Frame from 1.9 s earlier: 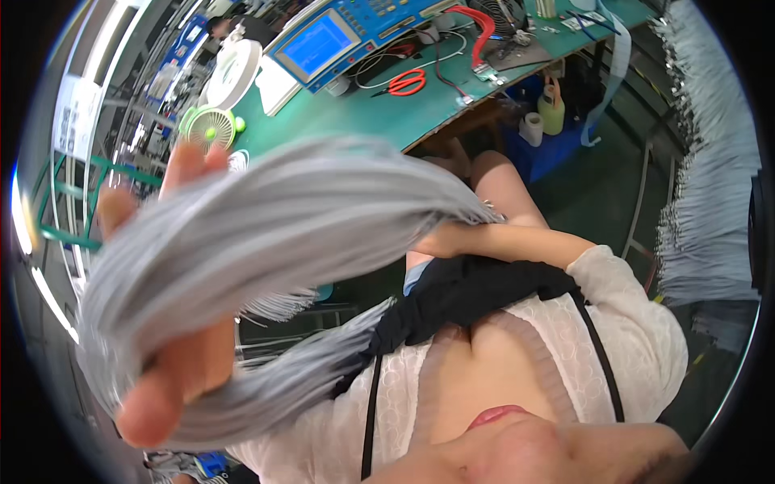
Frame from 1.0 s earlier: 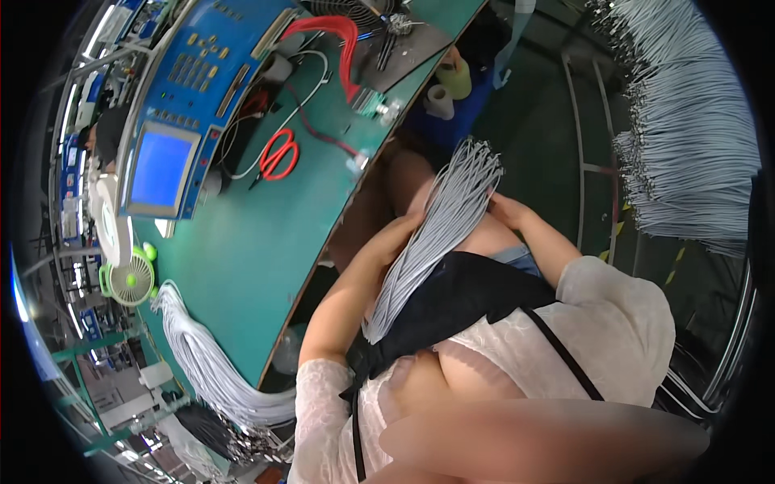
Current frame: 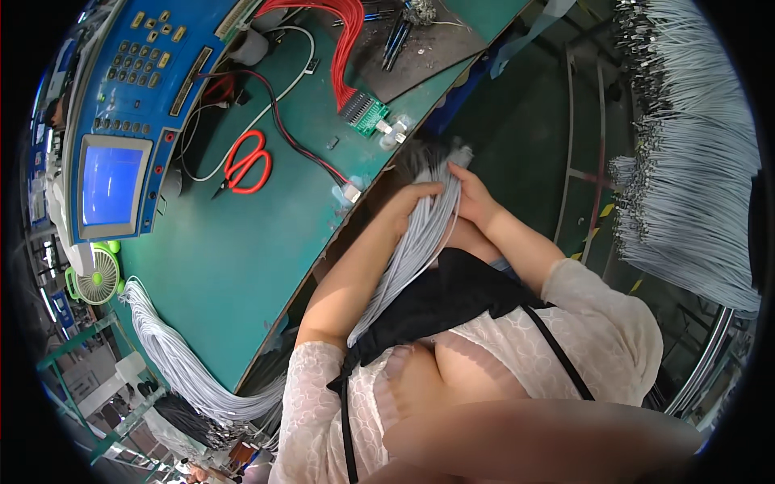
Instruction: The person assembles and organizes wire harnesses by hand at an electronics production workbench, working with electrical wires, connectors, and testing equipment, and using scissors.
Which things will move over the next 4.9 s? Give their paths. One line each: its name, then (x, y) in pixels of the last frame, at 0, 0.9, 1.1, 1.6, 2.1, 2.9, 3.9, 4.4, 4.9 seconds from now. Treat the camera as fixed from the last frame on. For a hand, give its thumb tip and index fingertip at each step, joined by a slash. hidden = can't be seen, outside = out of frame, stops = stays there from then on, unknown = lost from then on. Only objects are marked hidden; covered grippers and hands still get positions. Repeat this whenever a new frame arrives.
bundle of grey USB cables: (418, 242) (440, 245) (458, 259) (368, 280) (359, 272) (359, 266) stops
left hand: (429, 181)/(437, 181) (383, 203)/(361, 189) (419, 250)/(404, 208) (394, 261)/(391, 235) (393, 250)/(393, 234) (395, 246)/(400, 226) (392, 238)/(393, 225) (387, 243)/(390, 230) (396, 249)/(404, 233)
right hand: (444, 169)/(434, 169) (498, 171)/(478, 165) (471, 241)/(454, 223) (388, 239)/(377, 228) (385, 197)/(398, 217) (379, 212)/(385, 224) (377, 193)/(383, 201) (380, 191)/(384, 197) (372, 212)/(383, 226)

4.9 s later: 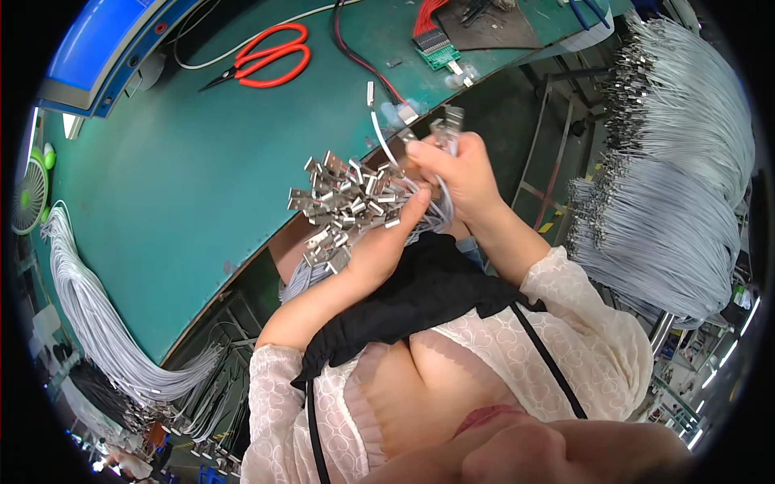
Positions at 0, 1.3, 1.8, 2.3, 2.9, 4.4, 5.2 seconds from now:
bundle of grey USB cables: (369, 206) (358, 225) (364, 226) (372, 204) (366, 203) (365, 202) (360, 196)
left hand: (419, 194)/(422, 182) (410, 209)/(409, 206) (423, 226)/(421, 229) (422, 183)/(420, 167) (426, 184)/(406, 161) (418, 188)/(407, 173) (418, 173)/(412, 164)
right hand: (417, 144)/(421, 164) (426, 129)/(423, 143) (407, 140)/(403, 156) (423, 129)/(416, 143) (419, 137)/(412, 141) (421, 133)/(419, 139) (403, 135)/(402, 138)

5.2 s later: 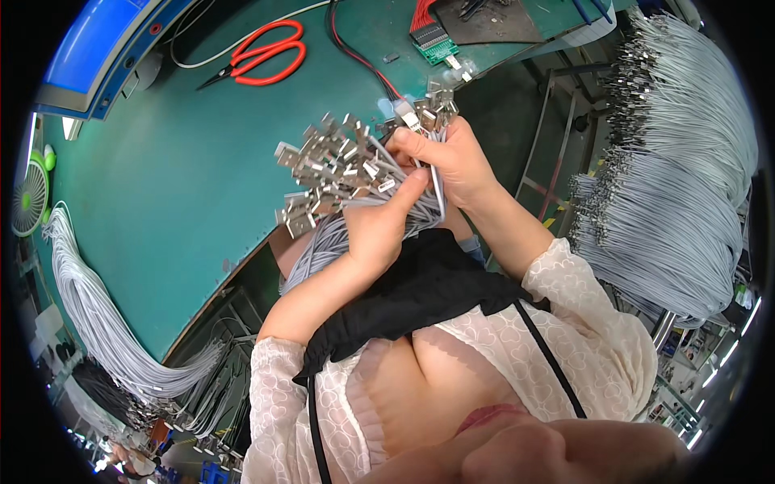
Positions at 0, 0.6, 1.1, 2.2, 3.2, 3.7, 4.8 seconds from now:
bundle of grey USB cables: (361, 191) (357, 202) (405, 183) (405, 148) (370, 189) stops
left hand: (420, 168)/(414, 159) (412, 186)/(403, 175) (459, 203)/(448, 180) (451, 178)/(432, 156) (432, 171)/(426, 159) (435, 181)/(423, 166) (426, 174)/(416, 154)
right hand: (404, 129)/(403, 133) (413, 121)/(410, 123) (457, 135)/(452, 149) (434, 112)/(428, 117) (430, 125)/(432, 129) (434, 130)/(438, 128) (418, 138)/(417, 135)

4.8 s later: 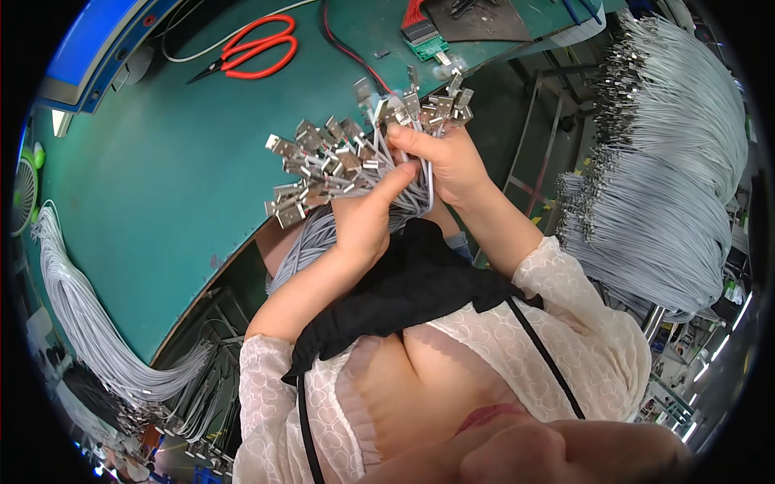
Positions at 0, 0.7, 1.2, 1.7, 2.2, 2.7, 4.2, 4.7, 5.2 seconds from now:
bundle of grey USB cables: (355, 181) (357, 205) (353, 204) (354, 202) (353, 193) (352, 204) (352, 192) (348, 199) (357, 200)
left hand: (406, 167)/(396, 148) (414, 201)/(403, 188) (411, 188)/(402, 185) (415, 190)/(405, 182) (407, 175)/(404, 168) (410, 189)/(400, 180) (402, 169)/(391, 168) (399, 178)/(387, 167) (417, 191)/(409, 176)
right hand: (398, 131)/(397, 129) (397, 130)/(393, 130) (416, 123)/(417, 128) (401, 136)/(398, 138) (414, 120)/(410, 127) (415, 151)/(415, 149) (397, 130)/(397, 127) (417, 122)/(416, 120) (404, 138)/(401, 144)

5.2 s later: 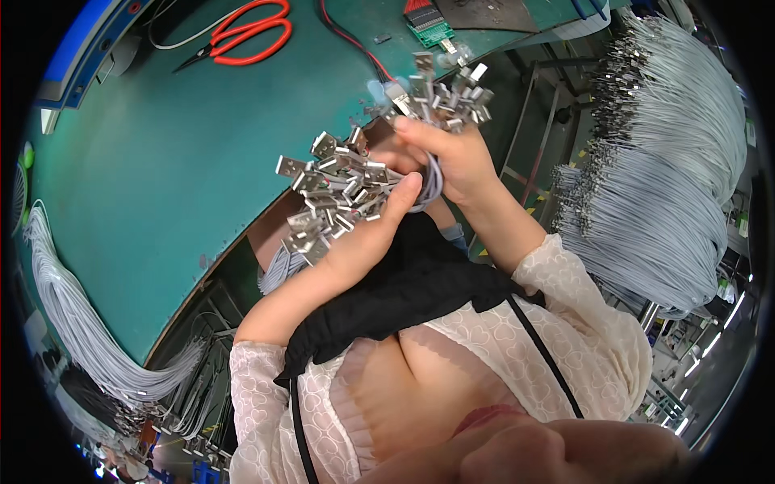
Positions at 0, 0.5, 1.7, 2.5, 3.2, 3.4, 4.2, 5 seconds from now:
bundle of grey USB cables: (354, 194) (349, 182) (352, 185) (348, 200) (350, 189) (345, 184) (346, 176) (398, 137)
left hand: (417, 184)/(408, 168) (401, 168)/(399, 154) (408, 168)/(406, 156) (407, 179)/(401, 177) (410, 179)/(405, 163) (406, 165)/(399, 145) (416, 158)/(406, 153) (433, 158)/(424, 151)
right hand: (404, 128)/(401, 134) (419, 111)/(421, 112) (397, 130)/(395, 127) (417, 107)/(417, 107) (419, 128)/(426, 127) (418, 112)/(425, 112) (421, 110)/(416, 95) (469, 98)/(450, 93)

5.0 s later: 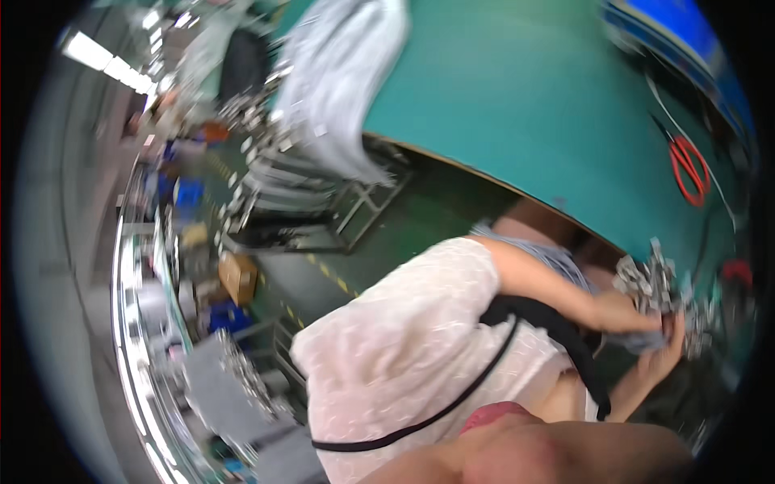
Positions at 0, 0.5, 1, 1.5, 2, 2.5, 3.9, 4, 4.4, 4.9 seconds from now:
bundle of grey USB cables: (642, 290) (646, 279) (610, 268) (623, 275) (642, 291) (652, 289) (644, 309) (622, 287) (624, 291) (627, 291)
left hand: (652, 323)/(642, 314) (659, 313)/(658, 304) (650, 302)/(646, 308) (647, 311)/(646, 312) (651, 334)/(654, 311) (658, 331)/(661, 311) (637, 352)/(636, 321) (640, 327)/(637, 315) (644, 322)/(642, 309) (650, 319)/(648, 305)
right hand: (677, 321)/(674, 307) (683, 308)/(678, 297) (663, 367)/(671, 366) (673, 301)/(663, 299) (685, 307)/(676, 311) (680, 304)/(672, 304) (680, 343)/(681, 332) (672, 314)/(677, 302) (673, 312)/(660, 320) (679, 303)/(666, 309)

